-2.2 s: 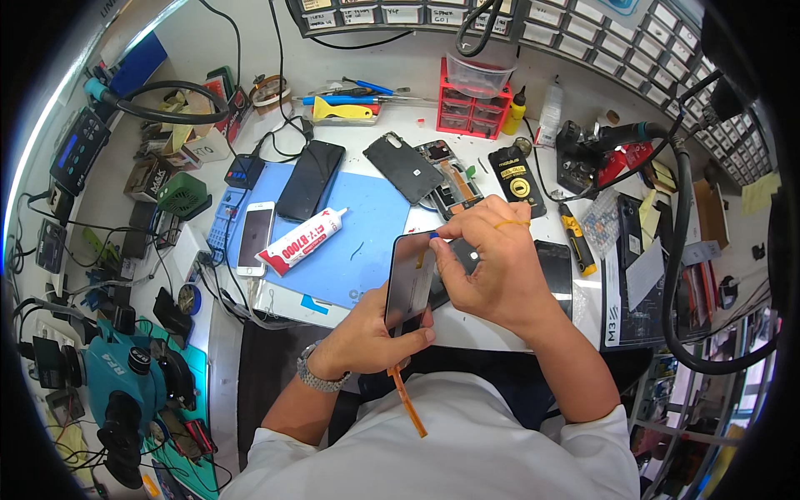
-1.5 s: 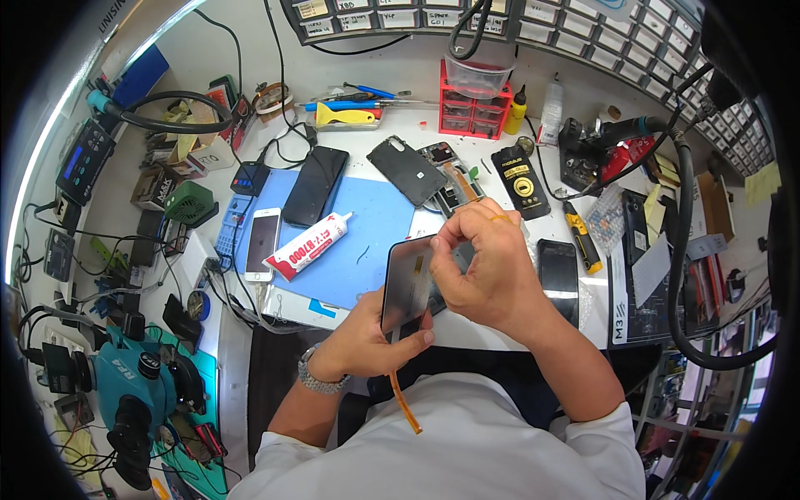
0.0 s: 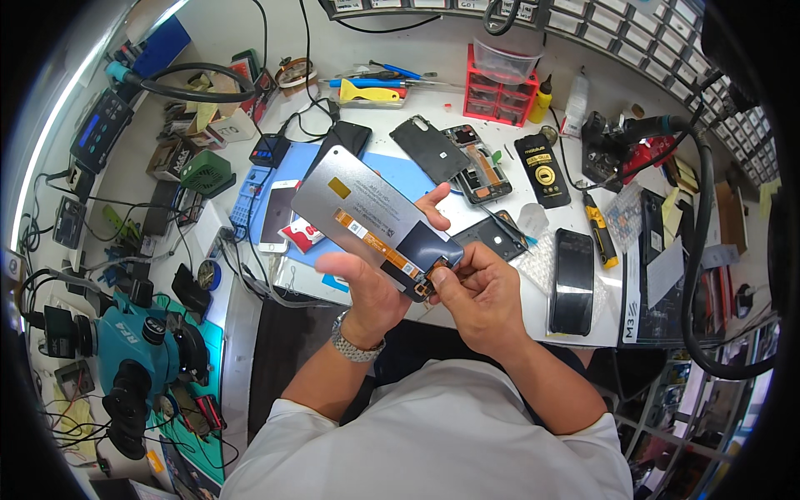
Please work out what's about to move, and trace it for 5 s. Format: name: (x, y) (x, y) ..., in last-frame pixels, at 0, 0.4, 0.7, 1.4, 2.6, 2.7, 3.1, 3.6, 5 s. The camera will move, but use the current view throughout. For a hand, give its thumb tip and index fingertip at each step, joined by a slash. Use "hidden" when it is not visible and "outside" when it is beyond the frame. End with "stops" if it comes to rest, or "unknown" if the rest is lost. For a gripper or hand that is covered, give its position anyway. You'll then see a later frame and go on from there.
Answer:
phone display panel with orange flex cable: (375, 222) (378, 227) (434, 217) (442, 260) (538, 227) (533, 231) (530, 229) (526, 216) (412, 252)
phone chassis with exposed internals: (478, 164) (478, 164) (478, 164) (478, 164) (482, 182) (482, 183) (471, 177) (449, 156) (339, 226)
small green fan: (208, 174) (208, 174) (208, 174) (226, 165) stops
left hand: (359, 240)/(382, 170) (381, 227)/(393, 176) (230, 157)/(190, 161) (217, 149)/(205, 144) (509, 148)/(473, 152) (502, 153)/(472, 153) (490, 151)/(473, 145) (456, 114)/(437, 114) (318, 228)/(344, 190)
right hand: (432, 273)/(439, 272) (429, 280)/(428, 265) (455, 279)/(450, 258) (454, 330)/(421, 281) (520, 273)/(537, 229) (520, 273)/(528, 235) (520, 268)/(522, 235) (524, 249)/(519, 225) (432, 302)/(435, 235)

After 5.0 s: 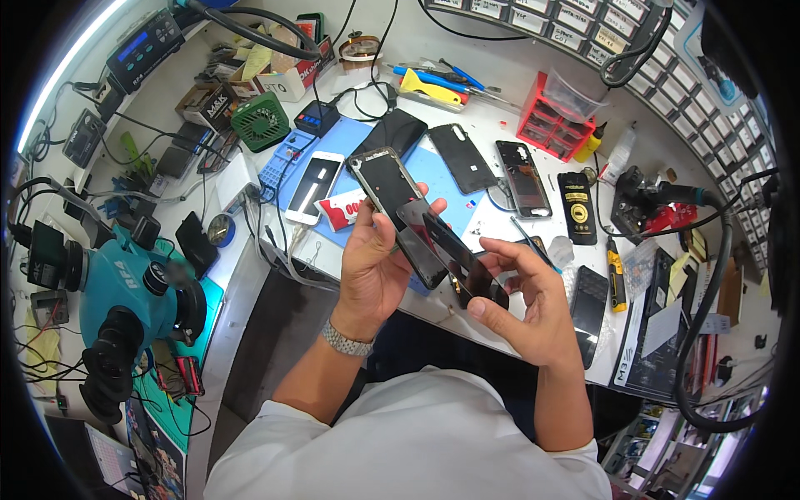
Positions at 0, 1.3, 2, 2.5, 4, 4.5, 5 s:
phone display panel with orange flex cable: (452, 255) (496, 218) (460, 218) (501, 249) (465, 231) (491, 236) (476, 244)
phone chassis with exposed internals: (398, 212) (401, 235) (419, 263) (401, 219) (408, 261) (410, 232) (422, 222)
left hand: (375, 209)/(401, 178) (351, 230)/(415, 199) (367, 265)/(412, 228) (333, 244)/(383, 209) (361, 246)/(420, 226) (377, 227)/(385, 180) (393, 222)/(384, 165)
right hand: (471, 308)/(484, 244) (497, 261)/(524, 224) (438, 255)/(461, 192) (376, 317)/(396, 234) (471, 270)/(491, 225) (495, 280)/(517, 215) (490, 297)/(516, 223)

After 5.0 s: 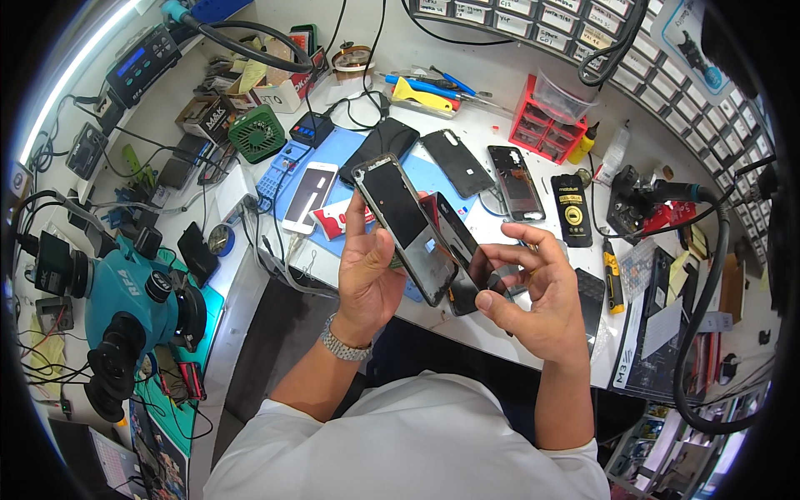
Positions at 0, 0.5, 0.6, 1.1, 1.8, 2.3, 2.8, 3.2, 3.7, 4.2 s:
phone display panel with orange flex cable: (462, 250) (457, 241) (460, 239) (438, 240) (419, 241) stops
phone chassis with exposed internals: (405, 230) (425, 240) (431, 244) (430, 249) hidden hidden hidden hidden hidden hidden
left hand: (379, 230)/(373, 175) (406, 246)/(392, 191) (416, 249)/(396, 193) (423, 250)/(406, 196) (416, 227)/(402, 192) (423, 235)/(409, 198) (392, 219)/(397, 198) (383, 220)/(403, 202) (383, 218)/(403, 199) (398, 217)/(398, 188)
right hand: (478, 302)/(504, 228) (465, 290)/(495, 223) (462, 287)/(494, 220) (442, 299)/(458, 258) (456, 285)/(459, 272) (460, 291)/(463, 277) (435, 291)/(447, 267) (423, 282)/(435, 263) (425, 284)/(434, 268) (453, 303)/(452, 282)

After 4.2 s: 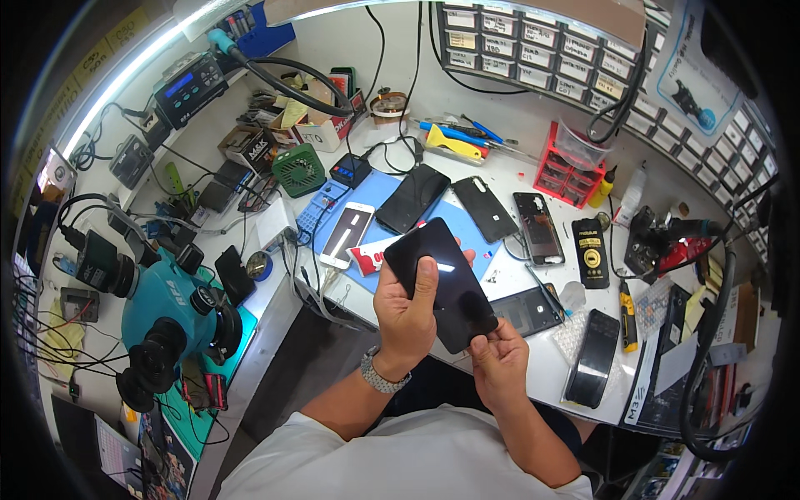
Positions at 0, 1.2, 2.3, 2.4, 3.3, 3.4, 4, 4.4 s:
phone display panel with orange flex cable: (441, 284) (428, 294) hidden hidden hidden hidden hidden hidden
left hand: (428, 259)/(428, 233) (385, 283)/(421, 253) (400, 271)/(444, 270) (401, 270)/(446, 270) (406, 265)/(454, 254) (402, 265)/(451, 253) (398, 265)/(447, 250) (401, 264)/(445, 255)
right hand: (474, 338)/(474, 320) (493, 323)/(492, 303) (453, 351)/(462, 325) (452, 350)/(461, 323) (441, 353)/(451, 326) (440, 351)/(451, 325) (447, 342)/(453, 320) (452, 342)/(453, 319)

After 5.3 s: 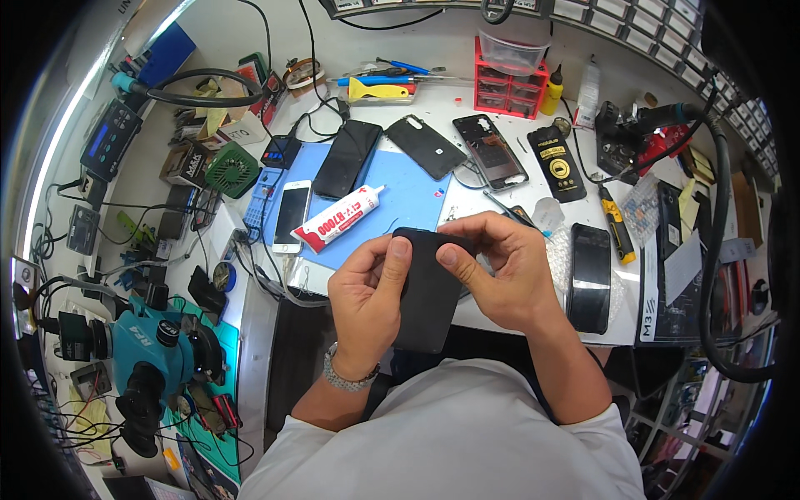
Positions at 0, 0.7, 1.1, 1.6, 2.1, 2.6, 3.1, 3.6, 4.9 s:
phone display panel with orange flex cable: (425, 290) (419, 296) (365, 242) (374, 245) (422, 308) (418, 310) (424, 311) (378, 265) (388, 240)
left hand: (399, 244)/(413, 240) (369, 225)/(400, 238) (285, 222)/(316, 213) (294, 230)/(315, 226) (342, 275)/(433, 306) (371, 282)/(443, 284) (373, 282)/(448, 288) (314, 238)/(384, 222) (367, 223)/(392, 223)
right hand: (438, 249)/(439, 230) (423, 253)/(421, 237) (420, 274)/(424, 260) (427, 262)/(429, 256) (458, 250)/(443, 241) (445, 272)/(443, 244) (444, 271)/(445, 255) (405, 309)/(412, 280) (423, 248)/(437, 238)

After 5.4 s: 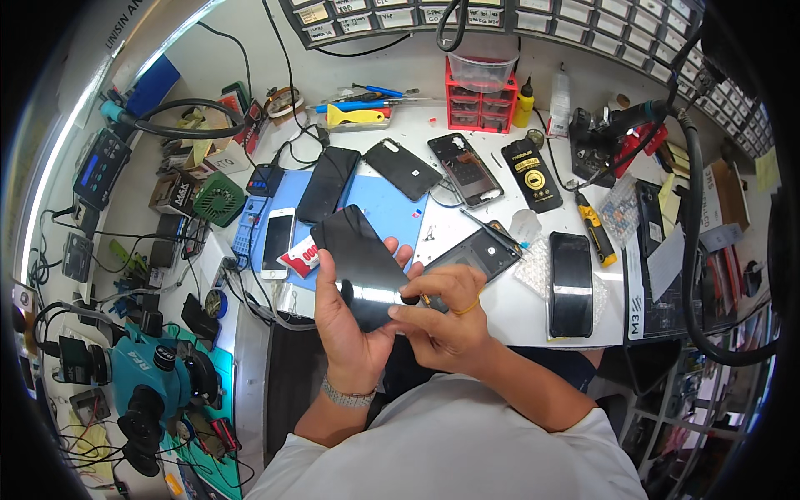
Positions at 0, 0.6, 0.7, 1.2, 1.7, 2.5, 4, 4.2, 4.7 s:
phone chassis with exposed internals: (370, 272) (372, 273) (373, 274) (396, 287) (400, 288) (402, 286) (398, 288) (403, 287) (408, 290)
left hand: (314, 255)/(370, 236) (317, 265)/(368, 234) (315, 267)/(374, 233) (353, 280)/(384, 255) (363, 283)/(389, 256) (368, 285)/(389, 253) (387, 297)/(382, 252) (400, 297)/(388, 254) (401, 289)/(395, 256)
right hand: (405, 321)/(403, 304) (400, 341)/(386, 318) (397, 350)/(382, 327) (401, 295)/(394, 269) (407, 289)/(411, 280) (407, 295)/(401, 282) (436, 293)/(427, 276) (429, 302)/(422, 285) (424, 305)/(420, 296)

